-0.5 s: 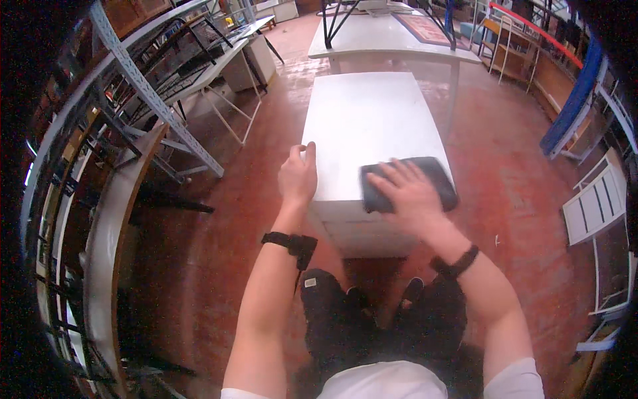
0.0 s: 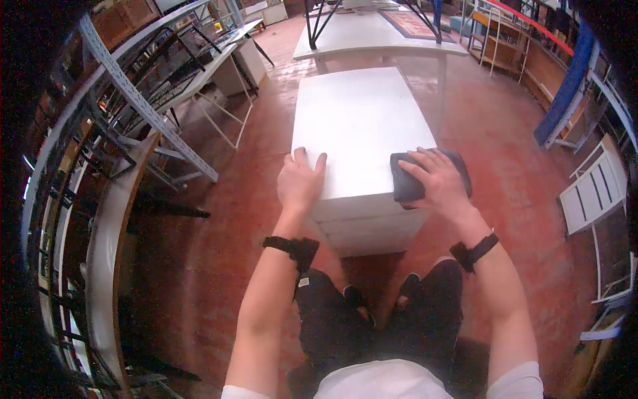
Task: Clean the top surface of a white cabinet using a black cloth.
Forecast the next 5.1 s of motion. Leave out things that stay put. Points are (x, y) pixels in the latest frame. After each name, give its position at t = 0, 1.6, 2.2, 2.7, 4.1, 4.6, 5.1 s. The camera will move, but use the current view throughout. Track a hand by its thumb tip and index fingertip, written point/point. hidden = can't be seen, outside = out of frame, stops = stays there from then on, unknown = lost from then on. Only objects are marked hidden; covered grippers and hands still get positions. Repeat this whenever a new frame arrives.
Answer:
folded black cloth: (431, 178) (400, 176) (389, 178) (404, 178) (361, 186) (420, 176) (388, 182)
left hand: (323, 156)/(300, 152) (317, 148)/(309, 153) (314, 147)/(308, 153) stops
right hand: (409, 201)/(402, 162) (383, 203)/(370, 166) (378, 207)/(354, 173) (388, 207)/(369, 169) (339, 201)/(325, 177) (409, 201)/(393, 164) (376, 208)/(359, 170)

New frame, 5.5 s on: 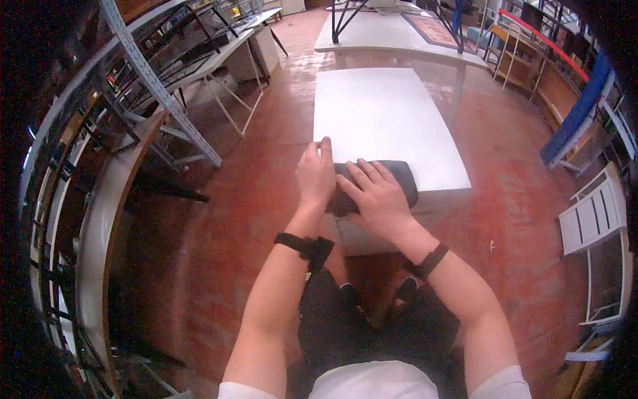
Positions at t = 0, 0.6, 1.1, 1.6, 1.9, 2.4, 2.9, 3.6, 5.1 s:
folded black cloth: (373, 187) (446, 183) (372, 187) (451, 187) (420, 187) (373, 189) (459, 186) (369, 188) (379, 187)
right hand: (353, 209)/(344, 176) (425, 206)/(424, 167) (348, 209)/(342, 176) (434, 206)/(431, 173) (401, 211)/(397, 173) (354, 211)/(347, 178) (445, 205)/(439, 171) (346, 202)/(336, 179) (366, 208)/(350, 176)

